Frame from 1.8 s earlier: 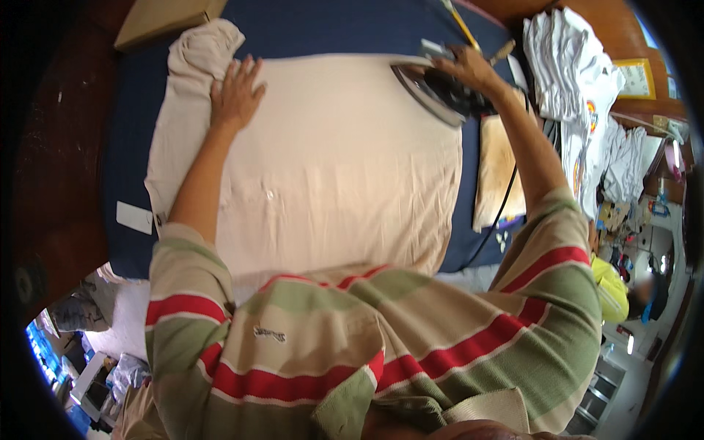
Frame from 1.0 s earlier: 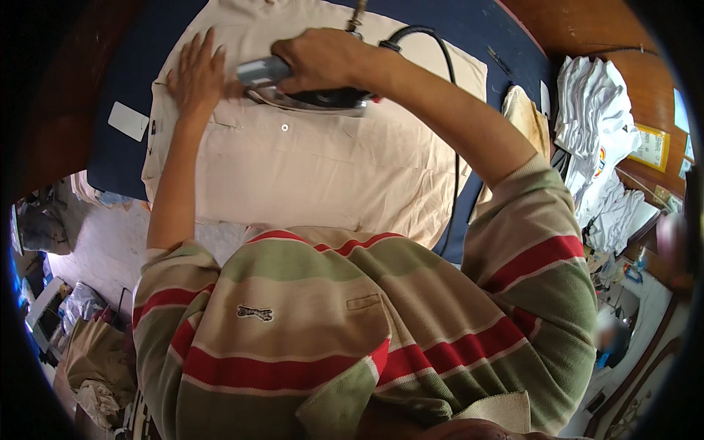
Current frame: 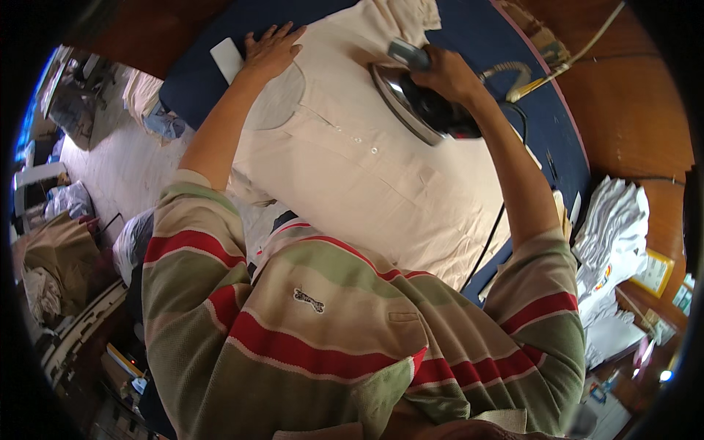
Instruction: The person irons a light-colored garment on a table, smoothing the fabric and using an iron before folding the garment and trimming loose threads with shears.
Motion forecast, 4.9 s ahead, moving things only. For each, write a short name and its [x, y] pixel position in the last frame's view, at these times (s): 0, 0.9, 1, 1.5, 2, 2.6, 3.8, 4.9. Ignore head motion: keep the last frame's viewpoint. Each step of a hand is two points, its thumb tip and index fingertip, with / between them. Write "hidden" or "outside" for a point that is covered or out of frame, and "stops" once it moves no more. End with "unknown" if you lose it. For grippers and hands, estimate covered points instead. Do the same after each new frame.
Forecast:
steam iron: [421, 99] [317, 78] [305, 94] [285, 93] [265, 98] [261, 136] [367, 80] [314, 111]
left hand: [297, 45]/[301, 25] [231, 125]/[224, 123] [229, 120]/[223, 118] [226, 61]/[220, 42] [236, 138]/[232, 146] [223, 140]/[231, 145] [256, 125]/[244, 102] [239, 140]/[231, 133]
right hand: [417, 78]/[423, 59] [292, 70]/[298, 47] [289, 90]/[283, 68] [271, 92]/[264, 70] [245, 94]/[246, 69] [238, 124]/[249, 95] [342, 55]/[352, 30] [305, 107]/[289, 91]

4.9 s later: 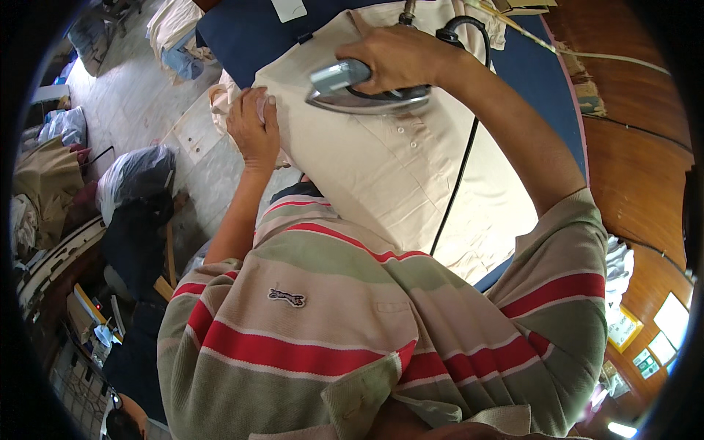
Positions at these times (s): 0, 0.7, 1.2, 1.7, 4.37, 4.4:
steam iron: [372, 90] [404, 89] [460, 201] [433, 118] [431, 201] [433, 203]
left hand: [274, 97]/[266, 87] [323, 84]/[330, 63] [364, 83]/[379, 61] [364, 81]/[381, 61] stops
right hand: [364, 83]/[350, 61] [402, 74]/[412, 51] [467, 185]/[481, 175] [431, 106]/[435, 83] [433, 197]/[447, 179] [435, 198]/[449, 180]

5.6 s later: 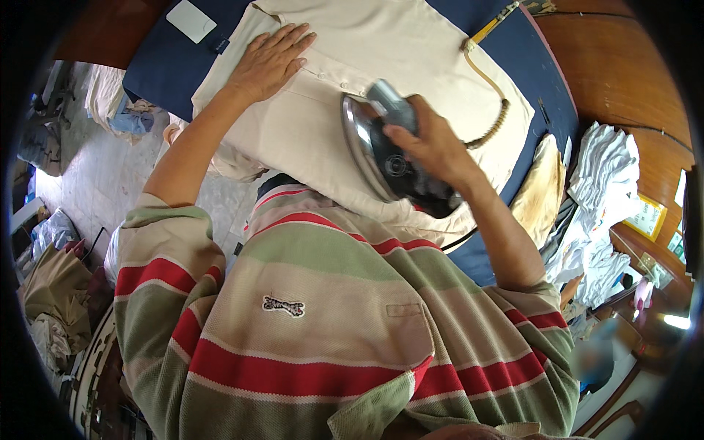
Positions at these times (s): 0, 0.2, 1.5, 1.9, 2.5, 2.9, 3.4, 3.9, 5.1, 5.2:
steam iron: [392, 148] [438, 154] [469, 150] [443, 161] [431, 161] [423, 159] [425, 144] [423, 103] [496, 192] [496, 194]
left hand: [299, 60]/[311, 34] [299, 62]/[312, 34] [373, 113]/[371, 107] [353, 122]/[357, 117] [283, 73]/[291, 46] unknown
right hand: [389, 127]/[402, 112] [442, 138]/[453, 120] [473, 143]/[472, 115] [447, 160]/[441, 131] [437, 160]/[431, 131] [430, 158]/[426, 131] [432, 135]/[430, 111] [423, 83]/[421, 57] [504, 199]/[507, 178] [504, 200]/[507, 179]

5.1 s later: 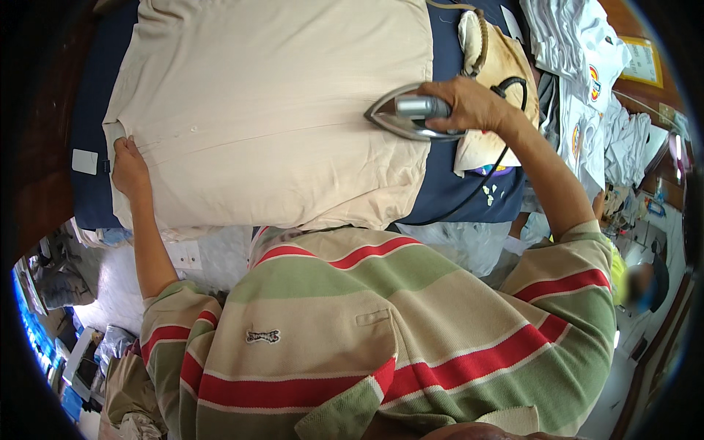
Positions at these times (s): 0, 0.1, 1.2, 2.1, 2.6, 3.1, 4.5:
steam iron: [418, 114] [419, 117] [415, 82] [412, 107] [386, 110] [383, 112] [428, 144]
left hand: [133, 135]/[126, 141] [131, 136]/[125, 141] [332, 114]/[329, 80] [301, 136]/[291, 107] [191, 125]/[172, 109] [190, 124]/[170, 109] [330, 119]/[337, 82]
right hand: [431, 117]/[423, 91] [432, 118]/[424, 92] [411, 66]/[404, 40] [413, 105]/[402, 80] [389, 107]/[378, 81] [377, 111]/[371, 86] [434, 136]/[448, 127]

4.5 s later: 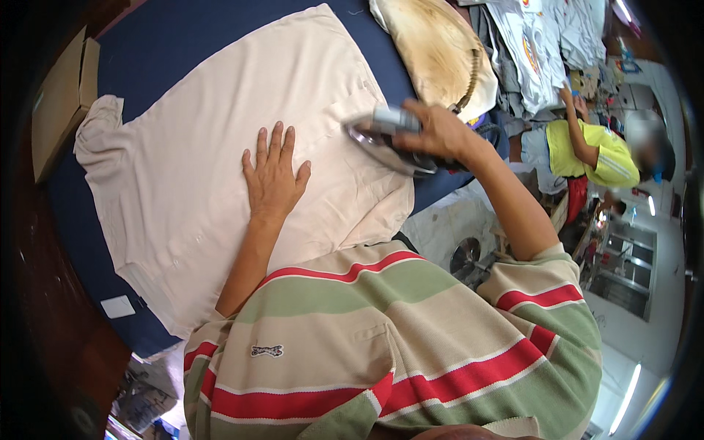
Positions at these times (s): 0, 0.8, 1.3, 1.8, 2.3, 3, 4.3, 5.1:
steam iron: [398, 143] [457, 50] [456, 48] [456, 48] [456, 48] [456, 48] [456, 43] [208, 249]
cream buttoned shirt: [259, 170] [259, 170] [256, 177] [231, 149] [225, 143] [223, 155] [214, 140] [214, 140]
left hand: [303, 163]/[290, 129] [337, 148]/[333, 117] [101, 181]/[93, 182] [103, 168]/[82, 157] [265, 242]/[250, 231] [232, 272]/[227, 271] [195, 280]/[174, 293] [135, 282]/[125, 285]
right hand: [400, 136]/[408, 117] [455, 18]/outside [319, 13]/[326, 3] [316, 45]/[309, 18] [394, 156]/[398, 149] [397, 148]/[401, 145] [450, 15]/[458, 3] [189, 238]/[170, 219]

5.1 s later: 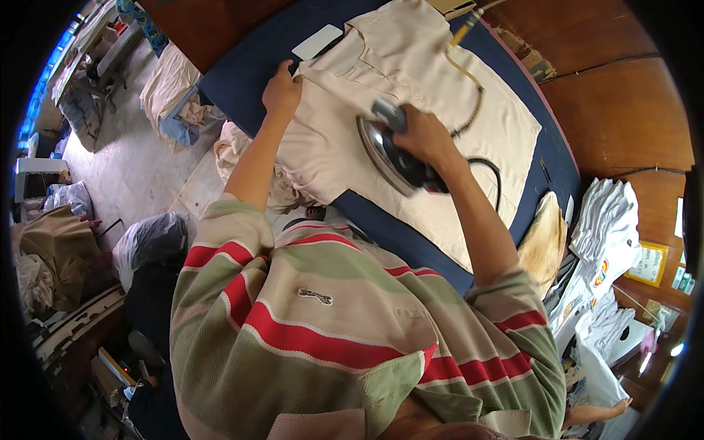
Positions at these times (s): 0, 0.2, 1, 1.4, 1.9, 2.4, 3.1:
steam iron: [396, 152] [362, 127] [314, 97] [381, 126] [336, 96] [307, 104] [325, 85]
left hand: [297, 76]/[287, 64] [290, 81]/[286, 71] [275, 114]/[263, 97] [300, 75]/[300, 70] [283, 95]/[276, 92] [275, 115]/[272, 120] [274, 115]/[270, 113]
right hand: [400, 134]/[403, 114] [360, 108]/[362, 90] [308, 80]/[311, 62] [382, 112]/[384, 89] [322, 77]/[335, 62] [279, 83]/[303, 72] [306, 55]/[330, 48]

